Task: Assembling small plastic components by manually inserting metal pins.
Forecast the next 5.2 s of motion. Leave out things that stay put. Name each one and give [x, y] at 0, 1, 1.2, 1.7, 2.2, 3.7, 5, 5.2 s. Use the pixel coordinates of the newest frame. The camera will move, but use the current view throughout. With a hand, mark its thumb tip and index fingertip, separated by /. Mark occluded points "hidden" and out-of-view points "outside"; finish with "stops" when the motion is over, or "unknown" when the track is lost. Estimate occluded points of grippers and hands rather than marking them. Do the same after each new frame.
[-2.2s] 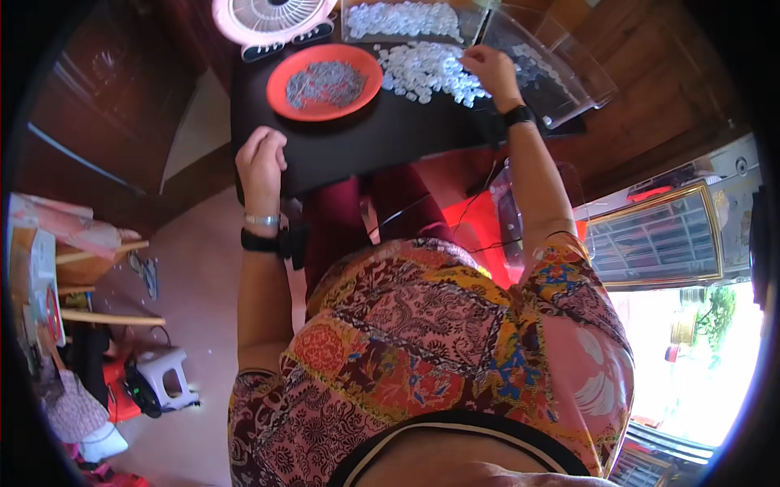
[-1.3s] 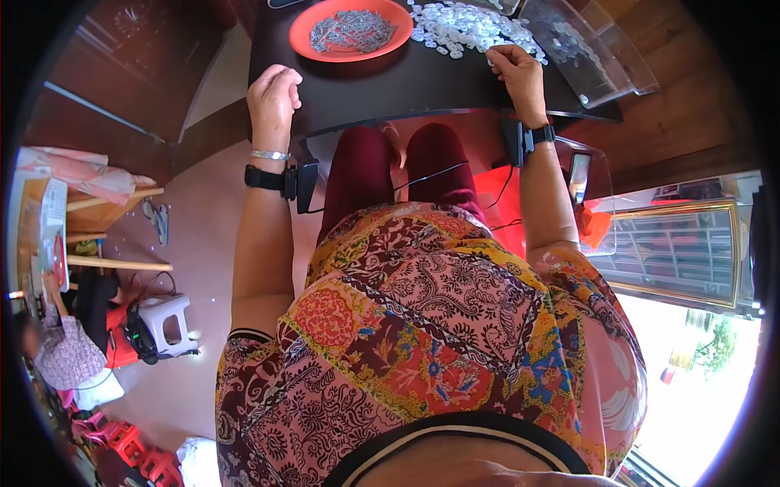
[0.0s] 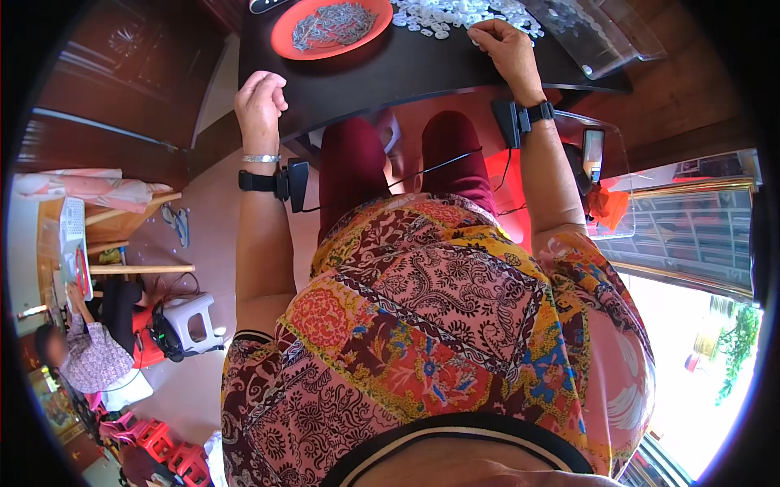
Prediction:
right hand: [472, 31]/[471, 29] [471, 31]/[474, 33] [472, 32]/[474, 36] [470, 31]/[473, 36] [469, 33]/[472, 35] outside outside outside

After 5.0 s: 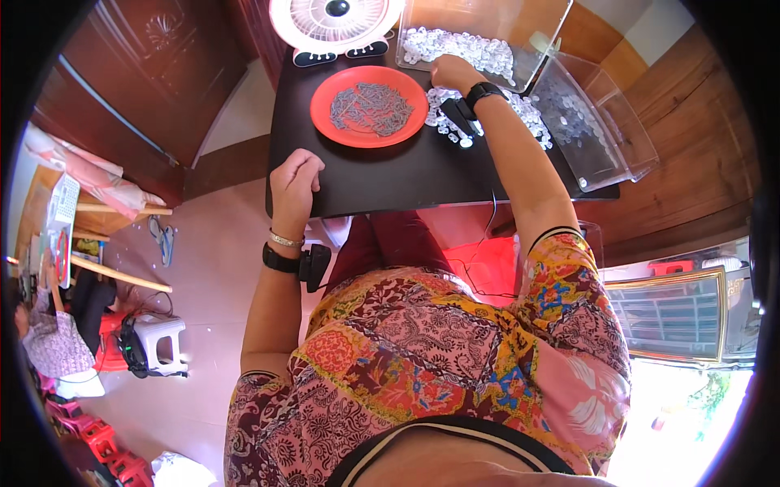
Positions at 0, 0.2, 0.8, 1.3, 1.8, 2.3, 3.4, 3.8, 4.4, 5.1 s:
white plastic two-hole piece: hidden hidden [398, 178] [373, 187] [364, 175] [365, 178] [399, 208] [399, 208] stops
small metal pin: hidden hidden hidden hidden hidden [380, 105] [402, 205] [402, 204] [403, 205] [396, 209]
left hand: [315, 161]/[319, 170] [316, 161]/[321, 170] [383, 188]/[387, 194] [377, 189]/[382, 202] [359, 175]/[366, 184] [361, 179]/[366, 188] [396, 207]/[399, 220] [395, 210]/[397, 220] [394, 211]/[395, 223] [395, 213]/[393, 226]
right hand: [436, 74]/[437, 73] [438, 83]/[439, 81] [402, 174]/[398, 171] [383, 185]/[380, 182] [374, 126]/[375, 117] [384, 107]/[386, 101] [408, 194]/[402, 199] [408, 197]/[403, 201] [409, 196]/[405, 201] [401, 206]/[401, 212]

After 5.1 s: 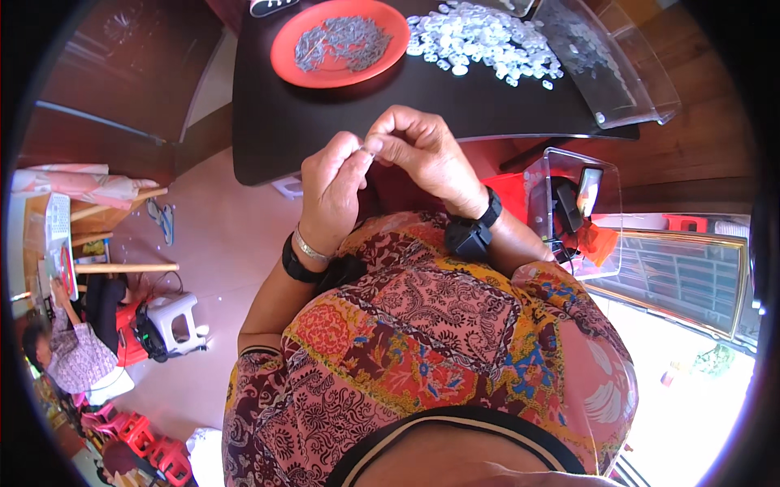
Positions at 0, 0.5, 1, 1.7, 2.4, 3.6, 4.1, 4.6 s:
white plastic two-hole piece: hidden hidden hidden [376, 146] [376, 144] [385, 128] [382, 134] [375, 141]
left hand: [365, 151]/[365, 165] [360, 141]/[366, 155] [357, 141]/[362, 159] [355, 139]/[364, 155] [360, 144]/[367, 159] [368, 149]/[372, 164] stops
right hand: [371, 142]/[371, 149] [449, 63]/[453, 57] [455, 68]/[461, 64] [388, 151]/[375, 139] [386, 148]/[373, 136] [400, 122]/[389, 119] [393, 134]/[389, 128] [389, 144]/[383, 138]

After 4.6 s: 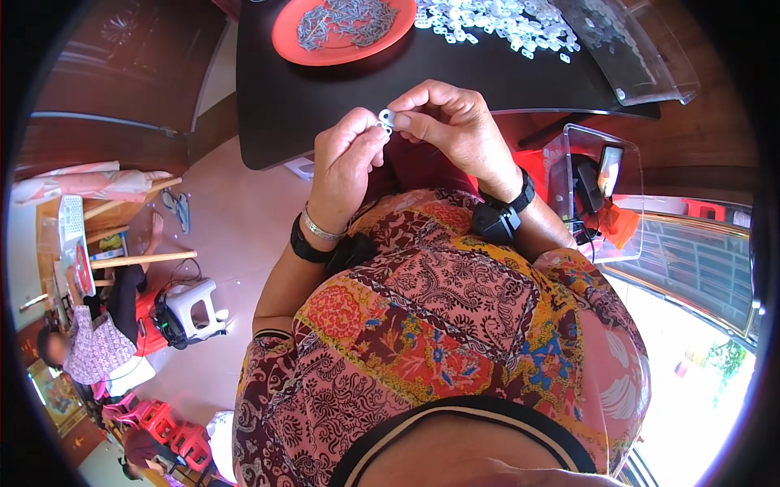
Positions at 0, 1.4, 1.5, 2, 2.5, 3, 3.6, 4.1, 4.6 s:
right hand: [401, 121]/[394, 115] [402, 121]/[396, 114] [404, 121]/[397, 114] [391, 136]/[391, 113] [391, 138]/[389, 115] [392, 143]/[389, 120] [392, 149]/[385, 123] stops

